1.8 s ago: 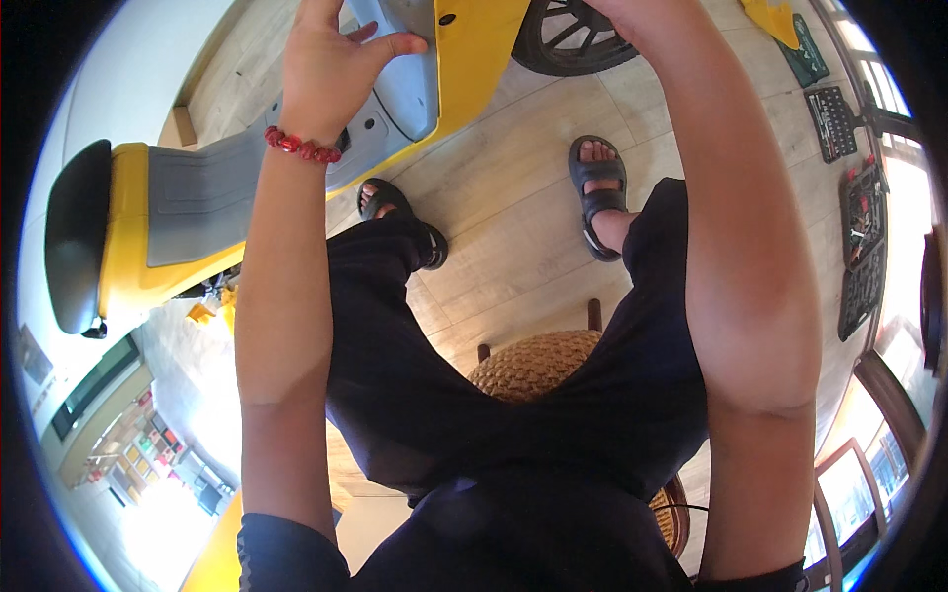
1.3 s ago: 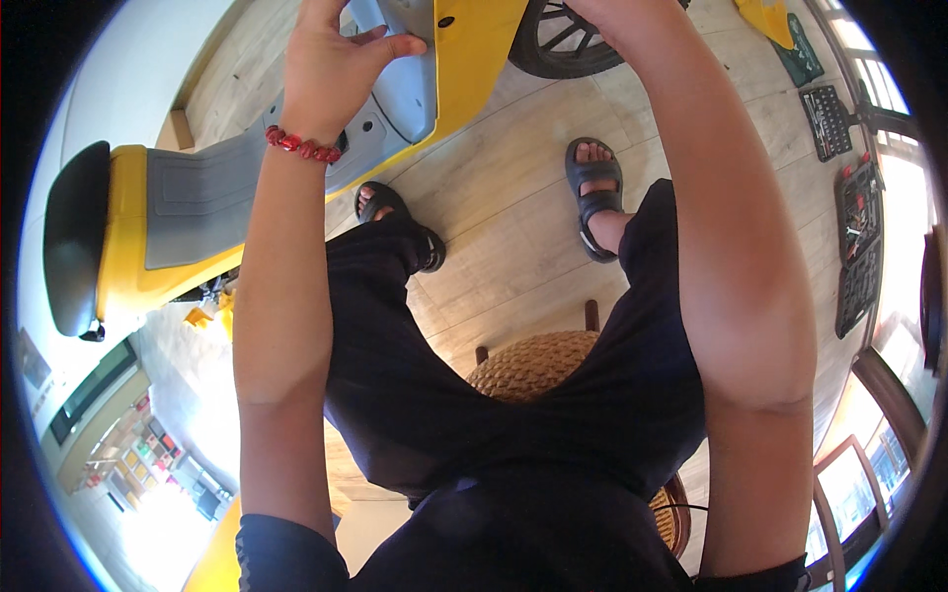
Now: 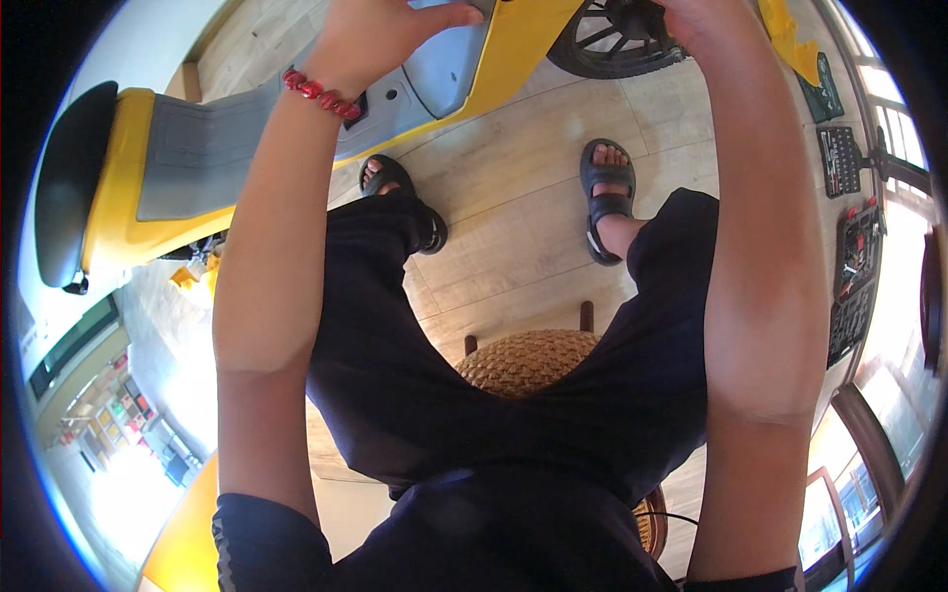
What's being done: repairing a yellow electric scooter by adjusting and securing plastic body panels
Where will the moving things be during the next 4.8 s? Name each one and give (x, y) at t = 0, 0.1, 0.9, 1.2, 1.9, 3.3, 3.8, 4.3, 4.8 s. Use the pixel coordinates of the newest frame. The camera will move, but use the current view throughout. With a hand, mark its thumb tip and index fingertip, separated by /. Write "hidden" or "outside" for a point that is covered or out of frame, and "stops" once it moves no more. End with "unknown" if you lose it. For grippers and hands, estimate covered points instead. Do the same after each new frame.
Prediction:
small black plastic cover: (357, 110) (357, 110) (355, 59) (501, 32) outside (513, 3) outside stops
left hand: (473, 18)/outside (459, 17)/outside (361, 73)/(356, 56) (461, 58)/(469, 24) (488, 22)/outside (471, 22)/outside (480, 21)/(456, 4) (495, 30)/(462, 18) (510, 32)/(474, 20)

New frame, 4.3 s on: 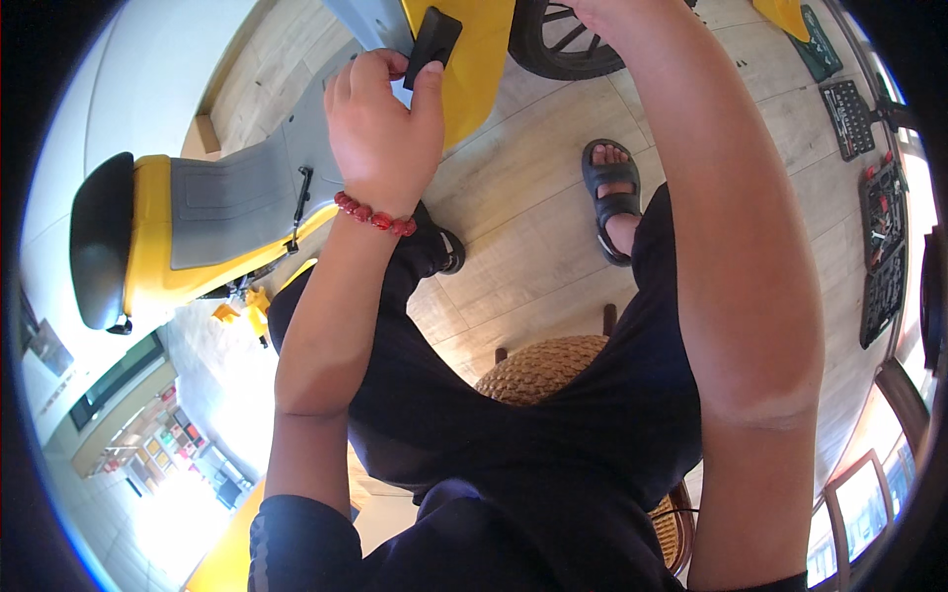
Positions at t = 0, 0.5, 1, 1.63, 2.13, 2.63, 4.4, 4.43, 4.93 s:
small black plastic cover: (431, 46) (436, 41) (426, 41) (432, 30) (423, 36) (419, 37) (410, 29) (405, 30) (402, 32)
left hand: (430, 70)/(399, 67) (445, 67)/(410, 66) (442, 65)/(405, 70) (442, 48)/(412, 56) (436, 50)/(404, 62) (433, 51)/(405, 63) (422, 64)/(396, 4) (422, 64)/(392, 3) (415, 72)/(381, 5)
right hand: outside outside outside outside outside outside (517, 65)/(488, 80) (513, 67)/(482, 86) (484, 67)/(468, 52)

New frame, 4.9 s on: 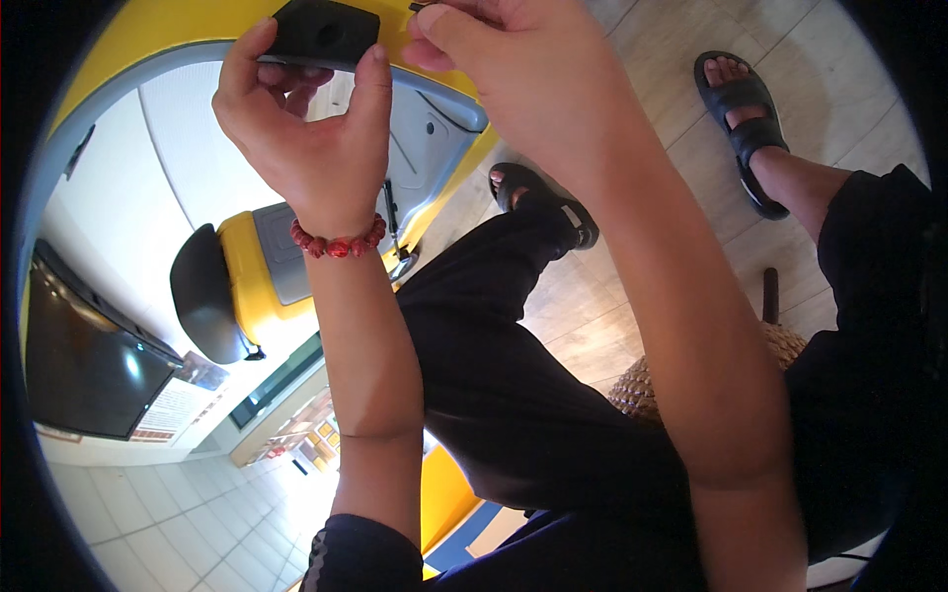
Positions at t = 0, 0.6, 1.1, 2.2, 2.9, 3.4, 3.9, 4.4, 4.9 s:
small black plastic cover: (321, 34) (323, 37) (322, 39) (324, 46) (319, 42) (330, 38) (338, 40) (344, 38) hidden
small dark screw: (416, 7) (377, 3) (350, 32) hidden hidden hidden (356, 28) hidden hidden
left hand: (383, 58)/(264, 35) (385, 61)/(262, 34) (397, 51)/(261, 32) (358, 32)/(281, 15) (357, 37)/(280, 17) (388, 33)/(286, 14) (390, 44)/(291, 13) (379, 43)/(293, 10) (367, 16)/outside
right hand: (424, 12)/(407, 5) outside (385, 32)/(384, 3) (366, 27)/(363, 24) (348, 23)/(368, 45) (355, 20)/(386, 47) (367, 22)/(399, 58) (462, 109)/(495, 111) (417, 190)/(414, 172)

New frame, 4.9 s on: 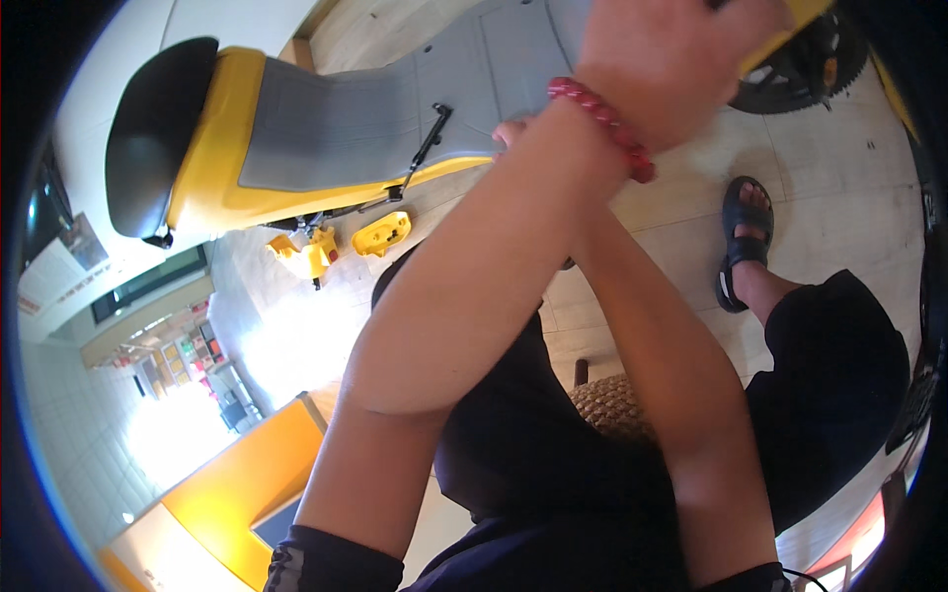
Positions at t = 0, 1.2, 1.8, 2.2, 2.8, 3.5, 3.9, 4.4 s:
small black plastic cover: hidden (723, 34) (690, 33) (690, 33) (694, 36) (691, 30) (699, 29) (700, 22)
black double-ended socket wrench: (422, 151) (696, 200) (828, 217) (828, 202) (844, 210) (847, 203) (845, 223) (854, 230)
left hand: (729, 38)/(767, 12) (711, 51)/(747, 10) (693, 45)/outside (690, 41)/outside stops
right hand: (487, 140)/(492, 122) (711, 216)/(716, 216) (786, 212)/(792, 221) (784, 201)/(790, 195) (798, 198)/(808, 190) (791, 188)/(788, 158) (768, 255)/(785, 192) (821, 197)/(819, 169)

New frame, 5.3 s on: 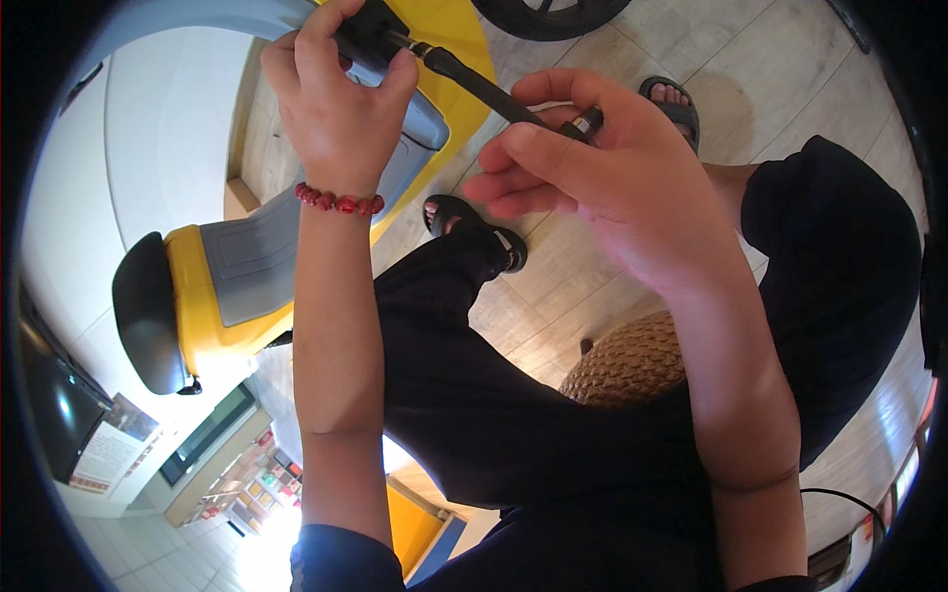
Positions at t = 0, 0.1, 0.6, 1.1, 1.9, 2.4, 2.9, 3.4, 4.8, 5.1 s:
black double-ended socket wrench: (496, 99) (496, 99) (490, 109) (501, 90) (501, 70) (511, 69) (497, 84) (491, 90) (484, 77) (498, 91)
left hand: (402, 55)/outside (398, 54)/(351, 1) (400, 54)/outside (402, 54)/(356, 1) (403, 53)/(354, 2) (405, 51)/(350, 1) (406, 51)/outside (382, 55)/(348, 4) (399, 56)/(347, 2) (399, 68)/(352, 3)
right hand: (512, 134)/(508, 100) (513, 131)/(517, 101) (521, 154)/(530, 117) (537, 118)/(551, 64) (549, 120)/(545, 53) (557, 83)/(549, 133) (509, 160)/(511, 90) (516, 112)/(516, 45) (513, 97)/(508, 70) (500, 121)/(492, 72)

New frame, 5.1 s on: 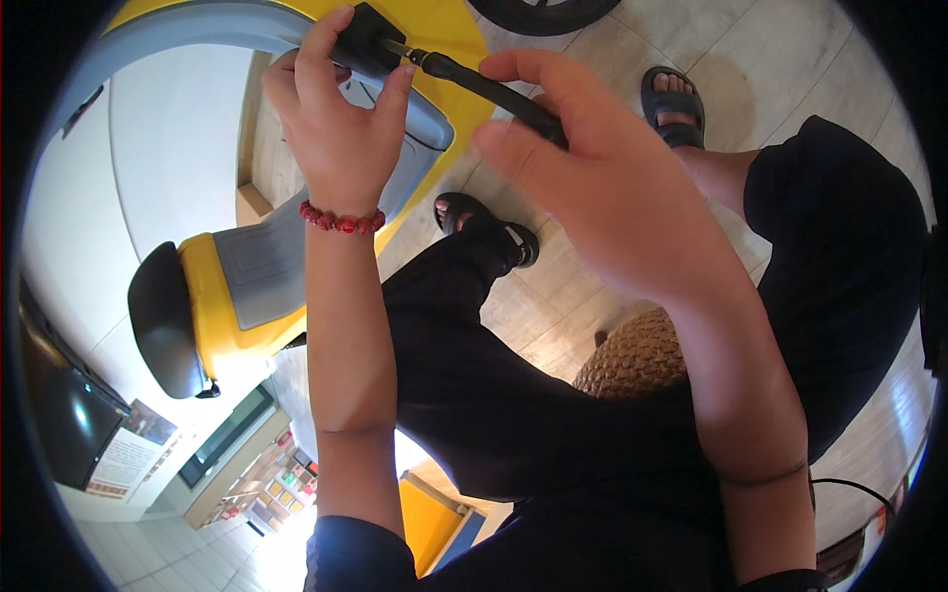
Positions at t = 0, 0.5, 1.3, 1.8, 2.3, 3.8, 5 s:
black double-ended socket wrench: (496, 93) (485, 80) (476, 86) (482, 88) (481, 85) (486, 86) (476, 95)
left hand: (400, 72)/(347, 12) (402, 65)/(343, 7) (395, 68)/(440, 56) (406, 56)/(446, 53) (400, 55)/(444, 45) (414, 42)/(453, 39) (407, 52)/(454, 48)
right hand: (498, 124)/(490, 74) (521, 94)/(506, 91) (524, 85)/(496, 108) (517, 118)/(513, 96) (515, 113)/(530, 96) (506, 101)/(534, 88) (510, 119)/(522, 112)

